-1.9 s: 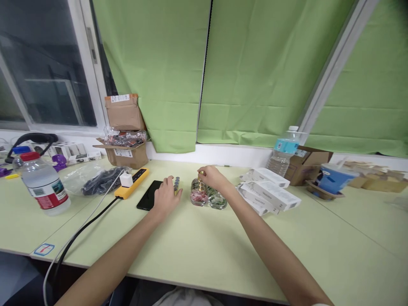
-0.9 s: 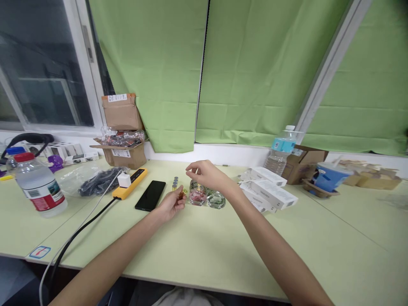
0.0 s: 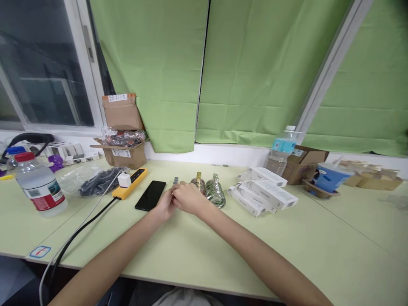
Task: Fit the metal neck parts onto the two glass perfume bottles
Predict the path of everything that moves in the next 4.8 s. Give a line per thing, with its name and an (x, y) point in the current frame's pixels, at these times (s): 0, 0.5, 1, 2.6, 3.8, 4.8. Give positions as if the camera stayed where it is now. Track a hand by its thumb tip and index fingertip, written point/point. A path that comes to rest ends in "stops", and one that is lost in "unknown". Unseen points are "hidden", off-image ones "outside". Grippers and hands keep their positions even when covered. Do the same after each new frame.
left hand: (180, 187)/(179, 189) (175, 184)/(173, 186) (172, 180)/(171, 184) (185, 186)/(183, 189) stops
right hand: (176, 198)/(177, 199) (172, 197)/(171, 196) (170, 189)/(168, 190) (201, 177)/(200, 181) (199, 180)/(201, 181) (200, 181)/(200, 183)

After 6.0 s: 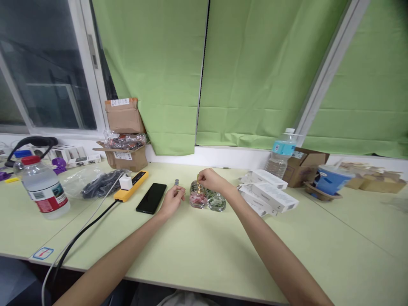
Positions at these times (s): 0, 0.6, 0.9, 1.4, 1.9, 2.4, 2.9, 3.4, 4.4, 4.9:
gold metal collar: hidden (183, 193) (184, 187) (185, 184) (199, 177) (199, 180) (199, 182) (199, 182) stops
gold metal sleeve: hidden hidden hidden hidden (175, 186) (175, 186) (175, 186) (174, 187) (184, 199) (188, 197)
left hand: (186, 189)/(184, 192) (184, 186)/(182, 189) (184, 186)/(182, 186) (184, 186)/(186, 187) (189, 191)/(188, 193) (190, 192)/(189, 195) (190, 192)/(189, 195) (178, 189)/(178, 185) (184, 196)/(185, 198) (190, 192)/(188, 200)
right hand: (203, 183)/(200, 185) (203, 175)/(201, 174) (189, 189)/(187, 184) (188, 187)/(183, 184) (203, 177)/(198, 176) (203, 182)/(201, 186) (209, 184)/(201, 187) (206, 184)/(200, 184) (202, 196)/(205, 210) (191, 214)/(194, 221)

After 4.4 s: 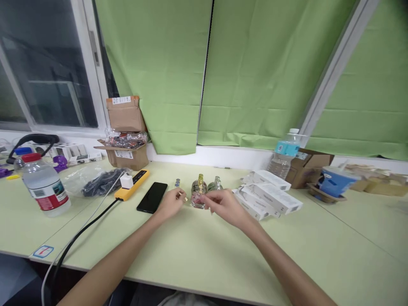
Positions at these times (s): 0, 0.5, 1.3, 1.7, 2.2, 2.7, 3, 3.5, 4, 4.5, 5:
left hand: (186, 195)/(187, 198) (193, 192)/(190, 200) (194, 196)/(192, 201) (194, 194)/(191, 201) (190, 188)/(186, 191) stops
right hand: (205, 196)/(208, 210) (193, 214)/(196, 221) (190, 218)/(184, 212) (187, 215)/(183, 216) (209, 189)/(204, 187) (202, 182)/(203, 183) (201, 185)/(200, 187) (201, 185)/(200, 187) (204, 186)/(201, 187) (210, 188)/(202, 187) (209, 187)/(202, 188)

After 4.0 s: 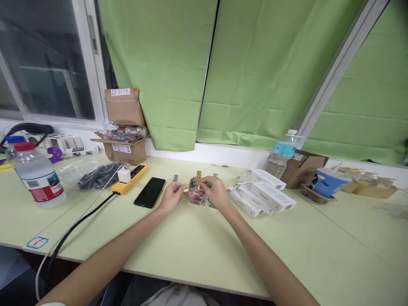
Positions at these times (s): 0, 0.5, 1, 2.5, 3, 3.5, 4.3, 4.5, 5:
left hand: (187, 185)/(183, 189) (186, 185)/(183, 189) (187, 185)/(183, 190) (187, 183)/(186, 189) (190, 187)/(187, 193) (190, 188)/(187, 193) (179, 189)/(180, 179) (178, 190)/(179, 183) (179, 191)/(179, 186)
right hand: (202, 183)/(198, 184) (207, 185)/(199, 184) (207, 184)/(200, 185) (202, 181)/(197, 174) (203, 179)/(200, 177) (202, 180)/(198, 179) (202, 181)/(198, 182) (202, 183)/(198, 179) (204, 184)/(200, 182)

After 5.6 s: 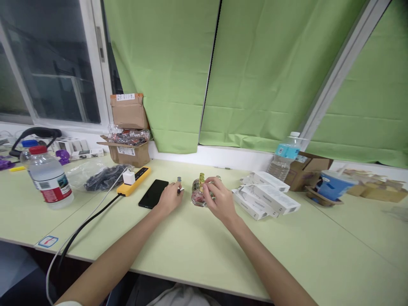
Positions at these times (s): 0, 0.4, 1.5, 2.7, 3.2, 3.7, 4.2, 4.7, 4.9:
silver spray pump: (180, 190) (178, 185) (187, 190) (188, 191) (188, 191) (188, 190) (188, 190) (187, 186) (191, 184)
left hand: (183, 191)/(183, 190) (180, 182)/(182, 185) (187, 187)/(187, 190) (187, 187)/(187, 190) (188, 187)/(187, 190) (188, 188)/(188, 190) (188, 187)/(188, 190) (188, 184)/(186, 187) (189, 184)/(188, 184)
right hand: (206, 188)/(202, 189) (205, 189)/(201, 192) (186, 228)/(188, 232) (222, 187)/(219, 186) (221, 188)/(219, 187) (221, 188)/(219, 189) (223, 187)/(220, 188) (232, 183)/(225, 184) (220, 190)/(214, 190)

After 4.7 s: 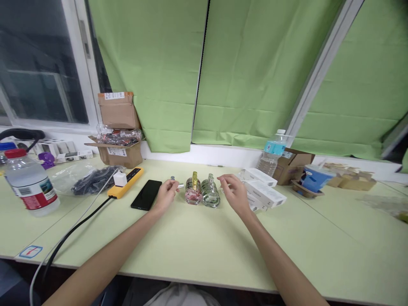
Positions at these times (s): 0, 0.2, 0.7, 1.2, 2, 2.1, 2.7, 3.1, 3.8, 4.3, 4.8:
silver spray pump: (180, 185) (183, 183) (195, 192) (211, 177) stops
left hand: (180, 183)/(179, 186) (181, 183)/(181, 183) (194, 195)/(192, 194) (191, 192)/(190, 195) (179, 181)/(182, 188) (178, 180)/(181, 188) (168, 187)/(174, 177) (173, 189)/(176, 181) (175, 190)/(175, 183) (172, 188)/(172, 185) (173, 180)/(173, 183)
right hand: (223, 180)/(217, 181) (212, 188)/(206, 188) (201, 192)/(196, 187) (215, 181)/(211, 179) (218, 180)/(211, 184) (219, 180)/(210, 182) (215, 183)/(210, 186) (217, 183)/(212, 183) (220, 182)/(213, 183) (216, 184)/(210, 183) (197, 201)/(190, 200)

